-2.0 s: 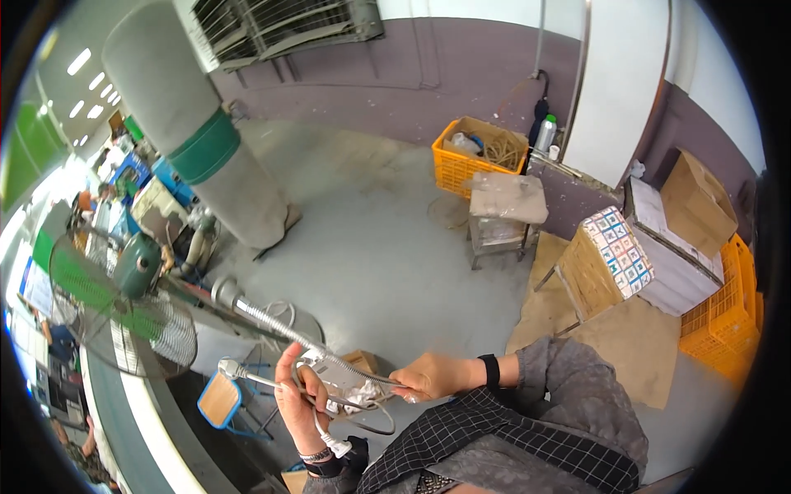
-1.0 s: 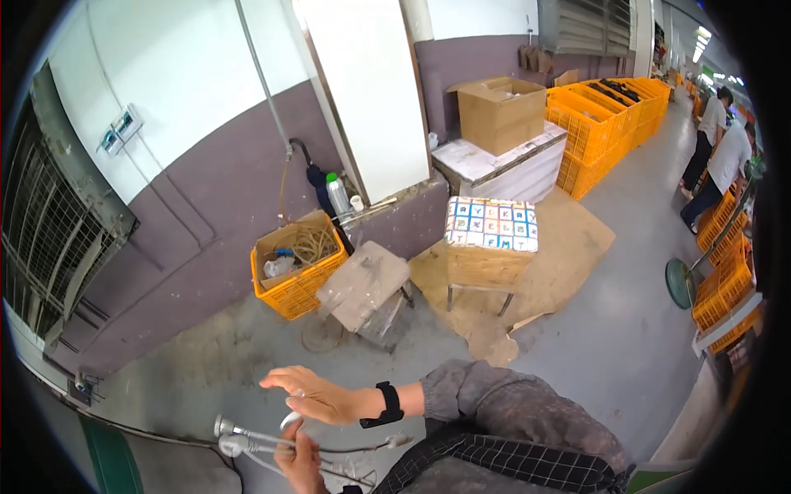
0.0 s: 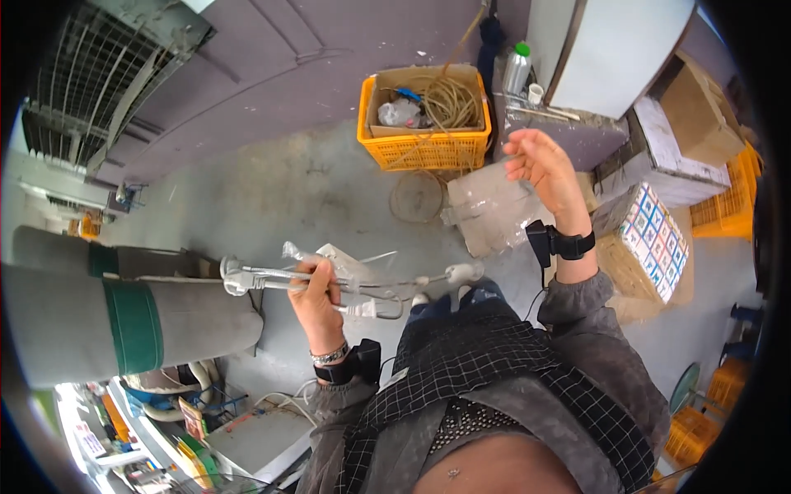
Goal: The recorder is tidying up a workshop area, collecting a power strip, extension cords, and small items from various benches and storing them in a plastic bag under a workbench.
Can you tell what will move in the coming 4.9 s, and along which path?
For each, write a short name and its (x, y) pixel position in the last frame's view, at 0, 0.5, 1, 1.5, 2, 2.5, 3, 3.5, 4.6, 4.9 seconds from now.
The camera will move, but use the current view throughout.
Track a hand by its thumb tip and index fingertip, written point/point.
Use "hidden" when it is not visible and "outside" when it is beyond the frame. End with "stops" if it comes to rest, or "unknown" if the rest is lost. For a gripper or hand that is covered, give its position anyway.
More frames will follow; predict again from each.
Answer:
gooseneck lamp with white cord: (352, 287) (392, 257) (503, 335) (577, 411) (565, 445) (541, 459) (509, 484) (487, 482) (507, 486) outside
grey power cord with plug: (274, 285) (340, 232) (509, 298) (615, 392) (597, 445) (572, 460) (532, 487) (514, 485) (550, 479) (583, 464)
small clear plastic wrapper: (342, 264) (424, 234) (546, 338) (594, 430) (566, 471) (536, 478) (507, 492) (438, 463) hidden hidden
left hand: (324, 263)/(326, 267) (404, 240)/(400, 243) (516, 345)/(515, 340) (583, 415)/(585, 411) (559, 452)/(562, 452) (539, 467)/(539, 461) (505, 489)/(504, 484) (499, 485)/(491, 481) (557, 479)/(544, 483) (586, 468)/(576, 472)
right hand: (528, 143)/(514, 140) (435, 289)/(436, 272) (535, 358)/(551, 331) (582, 435)/(584, 439) (553, 469)/(564, 467) (530, 480)/(524, 481) (496, 490)/(500, 488) (433, 461)/(434, 461) outside outside

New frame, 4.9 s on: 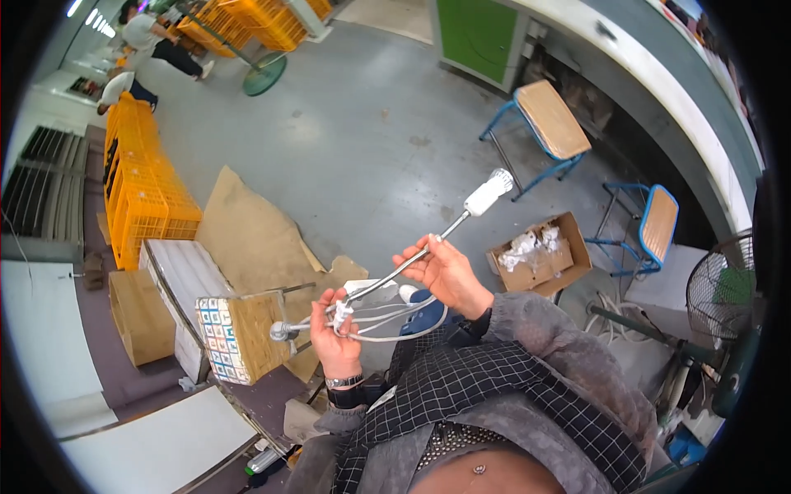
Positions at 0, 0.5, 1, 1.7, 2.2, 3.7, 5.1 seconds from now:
gooseneck lamp with white cord: (395, 273) (308, 228) (256, 147) (174, 160) (152, 170) (113, 262) (114, 293)
grey power cord with plug: (309, 327) (244, 287) (210, 225) (162, 221) (142, 212) (113, 295) (119, 300)
left hand: (309, 303)/(326, 293) (241, 270)/(247, 268) (214, 211)/(215, 212) (167, 207)/(166, 209) (145, 200)/(144, 204) (113, 287)/(114, 288) (119, 306)/(121, 302)
right hand: (434, 238)/(419, 245) (323, 188)/(315, 191) (257, 102)/(256, 109) (161, 134)/(163, 136) (142, 160)/(145, 161) (113, 276)/(115, 270) (109, 306)/(111, 302)

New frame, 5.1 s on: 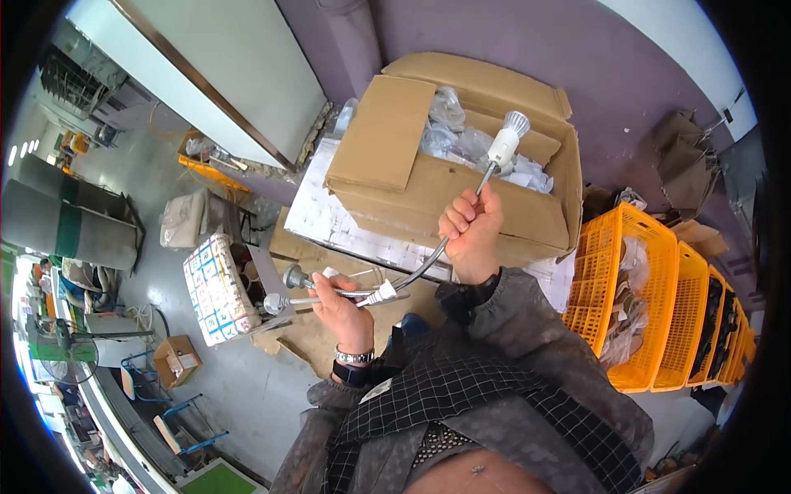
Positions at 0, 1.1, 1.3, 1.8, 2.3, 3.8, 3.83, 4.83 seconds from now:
gooseneck lamp with white cord: (418, 272) (423, 281) (430, 287) (438, 303) (457, 311) (494, 301) (500, 290) (563, 138)
grey power cord with plug: (315, 299) (321, 287) (324, 287) (332, 276) (356, 274) (408, 228) (405, 221) (316, 322)
left hand: (316, 276)/(331, 284) (327, 264)/(337, 273) (332, 266)/(342, 274) (346, 257)/(353, 265) (373, 255)/(377, 262) (426, 217)/(432, 230) (426, 208)/(433, 222) (310, 295)/(336, 290)
right hand: (488, 182)/(476, 206) (456, 194)/(458, 231) (458, 200)/(462, 238) (480, 224)/(479, 259) (495, 230)/(500, 266) (494, 216)/(495, 218) (503, 201)/(504, 203) (584, 72)/(578, 76)

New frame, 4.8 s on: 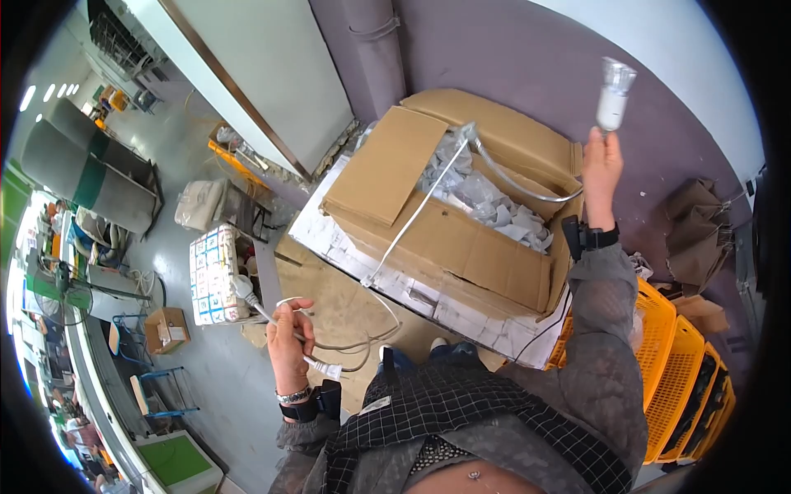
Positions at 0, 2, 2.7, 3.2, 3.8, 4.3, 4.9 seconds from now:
gooseneck lamp with white cord: (562, 198) (436, 385) (341, 405) (327, 416) (310, 407) (286, 407) (279, 421)
grey power cord with plug: (282, 327) (391, 303) (267, 359) (246, 385) (225, 382) (225, 410) (214, 404)
left hand: (282, 303)/(307, 303) (402, 335)/(407, 330) (283, 374)/(282, 350) (260, 389)/(272, 384) (244, 388)/(252, 387) (252, 410)/(229, 395) (237, 408)/(227, 390)
right hand: (596, 130)/(591, 133) (482, 327)/(483, 338) (290, 344)/(296, 344) (269, 361)/(268, 360) (284, 407)/(267, 378) (248, 409)/(225, 380) (278, 425)/(273, 415)

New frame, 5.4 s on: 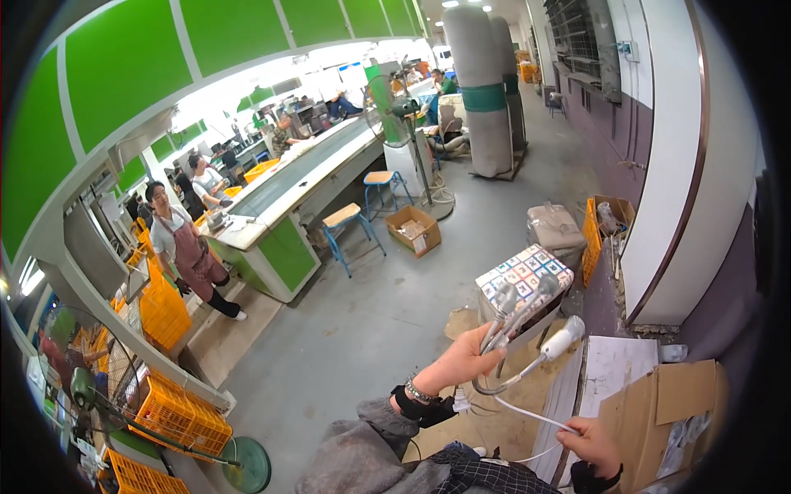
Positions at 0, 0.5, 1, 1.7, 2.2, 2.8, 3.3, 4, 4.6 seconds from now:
gooseneck lamp with white cord: (492, 388) (490, 406) (493, 433) (492, 411) (486, 431) (512, 409) (544, 397) (545, 378) (563, 348)
grey power cord with plug: (497, 324) (510, 344) (521, 377) (519, 352) (519, 384) (503, 349) (511, 347) (533, 319) (528, 316)
left hand: (504, 352)/(511, 335) (506, 369)/(514, 354) (509, 416)/(528, 408) (512, 373)/(527, 353) (503, 418)/(525, 406) (508, 392)/(529, 378) (507, 384)/(531, 377) (534, 344)/(559, 334) (555, 334)/(562, 316)
right hand: (560, 439)/(560, 440) (582, 427)/(584, 420) (570, 388)/(572, 391) (580, 415)/(590, 411) (582, 406)/(584, 397) (594, 428)/(593, 421) (653, 398)/(643, 403) (608, 427)/(597, 423) (589, 436)/(581, 426)

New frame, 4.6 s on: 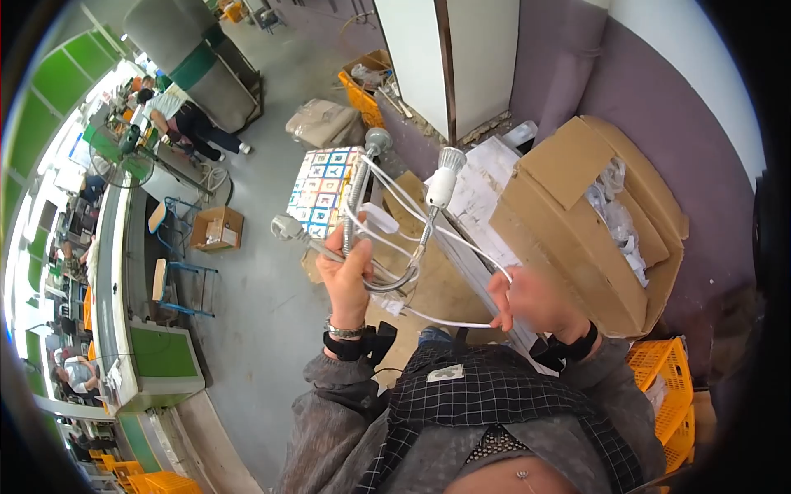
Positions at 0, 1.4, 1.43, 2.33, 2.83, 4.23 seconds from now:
gooseneck lamp with white cord: (389, 247) (651, 232) (661, 229) (715, 123) (608, 223) (620, 208)
grey power cord with plug: (324, 251) (441, 252) (441, 252) (427, 303) (429, 310) (392, 326)
left hand: (367, 242)/(360, 216) (431, 228)/(440, 238) (423, 227)/(433, 237) (409, 273)/(411, 282) (412, 286)/(416, 295) (395, 311)/(397, 315)
right hand: (508, 296)/(489, 292) (674, 251)/(656, 227) (684, 250)/(666, 224) (710, 141)/(709, 117) (626, 252)/(622, 232) (600, 254)/(601, 223)

